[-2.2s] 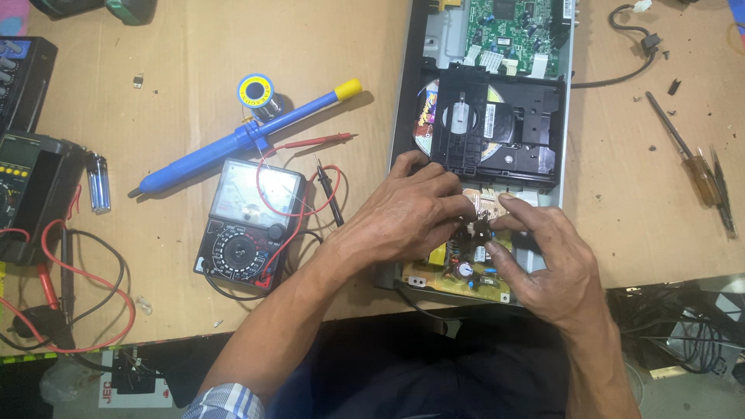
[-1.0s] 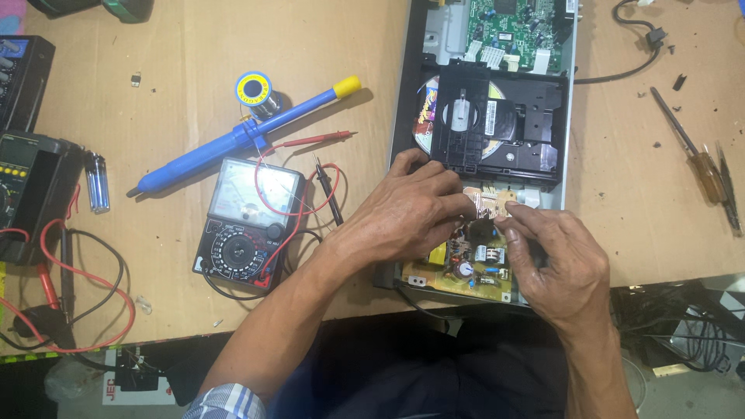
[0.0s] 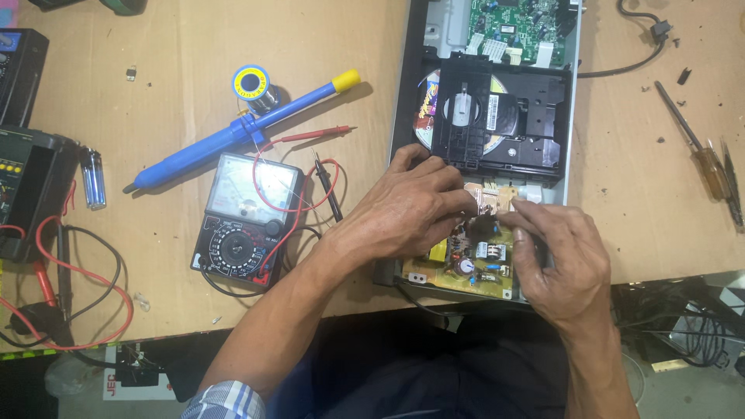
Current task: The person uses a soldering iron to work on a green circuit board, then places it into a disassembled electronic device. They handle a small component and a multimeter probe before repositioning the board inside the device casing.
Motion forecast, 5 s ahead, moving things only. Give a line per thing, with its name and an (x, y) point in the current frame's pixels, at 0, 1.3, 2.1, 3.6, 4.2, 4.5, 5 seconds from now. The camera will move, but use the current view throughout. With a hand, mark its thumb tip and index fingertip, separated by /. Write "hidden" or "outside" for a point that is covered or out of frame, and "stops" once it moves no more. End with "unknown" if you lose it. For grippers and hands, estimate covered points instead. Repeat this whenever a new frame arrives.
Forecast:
yellow power supply circuit board: (463, 239) (463, 238) (480, 245) (469, 245) (474, 233) (468, 229) (468, 225)
left hand: (458, 215)/(466, 209) (457, 217)/(467, 212) (445, 283)/(456, 252) (435, 294)/(411, 251) (477, 291)/(450, 246) (519, 280)/(499, 230) (520, 271)/(508, 211)
right hand: (516, 231)/(520, 201) (523, 239)/(520, 223) (494, 303)/(519, 272) (493, 300)/(512, 270) (569, 258)/(572, 240) (540, 217)/(542, 189) (540, 201)/(541, 192)

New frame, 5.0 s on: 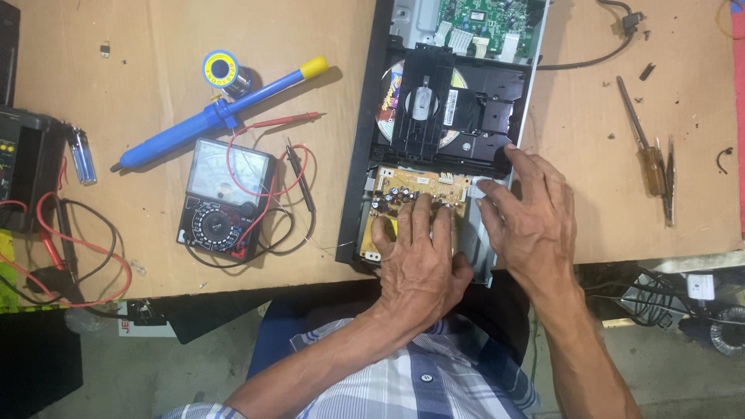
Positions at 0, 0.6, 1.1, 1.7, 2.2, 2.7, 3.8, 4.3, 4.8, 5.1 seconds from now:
yellow power supply circuit board: (417, 216) (416, 215) (422, 215) (424, 219) (423, 218) (452, 227) (504, 219) (502, 213) stops
white power board ribbon cable: (477, 189) (481, 182) (489, 185) (516, 191) (516, 191) (516, 191) (516, 191) (569, 154) (563, 149) (564, 147)
left hand: (457, 258)/(448, 209) (463, 256)/(453, 211) (470, 250)/(462, 212) (467, 253)/(461, 220) (457, 260)/(456, 217) (408, 274)/(380, 229) (479, 257)/(466, 212) (498, 265)/(496, 239) (503, 257)/(496, 242) (505, 260)/(500, 231)
right hand: (483, 198)/(485, 189) (485, 188)/(484, 188) (484, 193)/(486, 191) (497, 215)/(490, 214) (491, 225)/(507, 221) (533, 212)/(533, 199) (587, 182)/(585, 177) (546, 163)/(548, 164) (546, 160)/(542, 168) (547, 157)/(541, 169)

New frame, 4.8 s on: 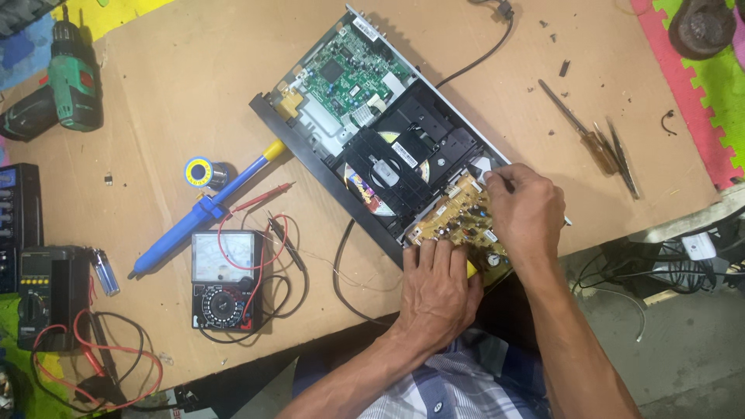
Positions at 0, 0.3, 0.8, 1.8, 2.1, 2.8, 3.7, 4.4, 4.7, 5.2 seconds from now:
left hand: (473, 273)/(463, 260) (478, 275)/(465, 249) stops
right hand: (490, 173)/(492, 180) (490, 171)/(491, 181) (488, 171)/(491, 181) (487, 173)/(491, 186) (486, 174)/(491, 184) (485, 173)/(492, 184) (499, 181)/(507, 187) (491, 180)/(494, 188) stops

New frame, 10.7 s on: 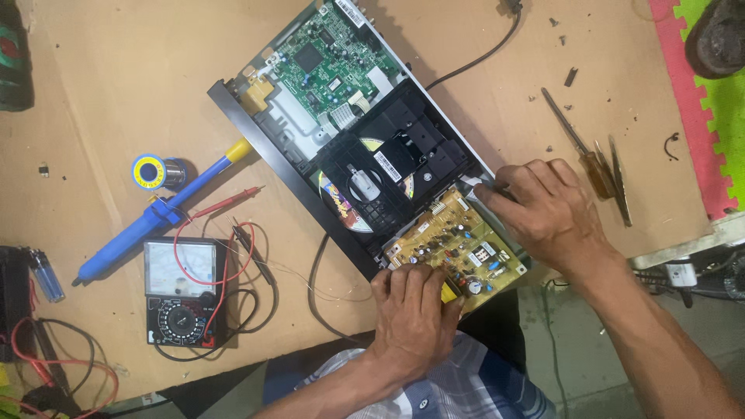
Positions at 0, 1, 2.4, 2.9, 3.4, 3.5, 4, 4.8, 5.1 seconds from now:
yellow power supply circuit board: (455, 249) (441, 255) (439, 253) (439, 252) (439, 252) (439, 252) (437, 253) (441, 253) (447, 254)
left hand: (459, 300)/(442, 268) (447, 304)/(439, 274) (444, 301)/(434, 276) (448, 301)/(435, 272) (448, 301)/(434, 273) (447, 301)/(435, 273) (447, 302)/(433, 275) (447, 302)/(434, 275) (454, 297)/(436, 270)
right hand: (495, 186)/(477, 187) (484, 208)/(476, 208) (468, 202)/(471, 206) (467, 199)/(467, 201) (467, 199)/(469, 200) (466, 200)/(468, 200) (464, 201)/(468, 200) (489, 226)/(492, 222) (476, 200)/(471, 194)

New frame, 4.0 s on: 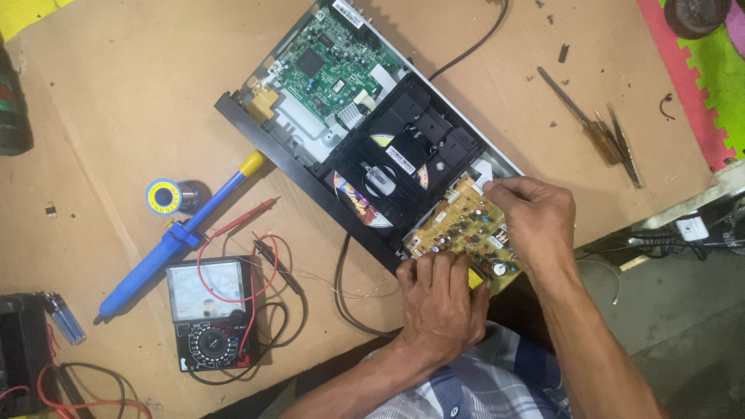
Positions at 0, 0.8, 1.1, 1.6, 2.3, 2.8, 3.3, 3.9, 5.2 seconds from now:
yellow power supply circuit board: (468, 236) (473, 236) (478, 236) (481, 237) (481, 236) (475, 233) (469, 226) (468, 221) (460, 232)
white power board ribbon cable: (482, 173) (485, 175) (484, 174) (485, 176) (482, 169) (478, 167) (471, 163) (469, 160) (473, 169)
left hand: (485, 283)/(467, 258) (486, 282)/(469, 257) (491, 277)/(469, 253) (490, 278)/(469, 255) (488, 274)/(462, 251) (483, 271)/(456, 247) (477, 260)/(455, 236) (475, 254)/(453, 234) (472, 264)/(450, 241)
right hand: (484, 183)/(487, 182) (515, 202)/(517, 198) (498, 180)/(492, 174) (504, 167)/(493, 177) (490, 173)/(498, 184) (484, 177)/(489, 180) (483, 178)/(475, 173) (480, 182)/(469, 175) (500, 194)/(496, 184)

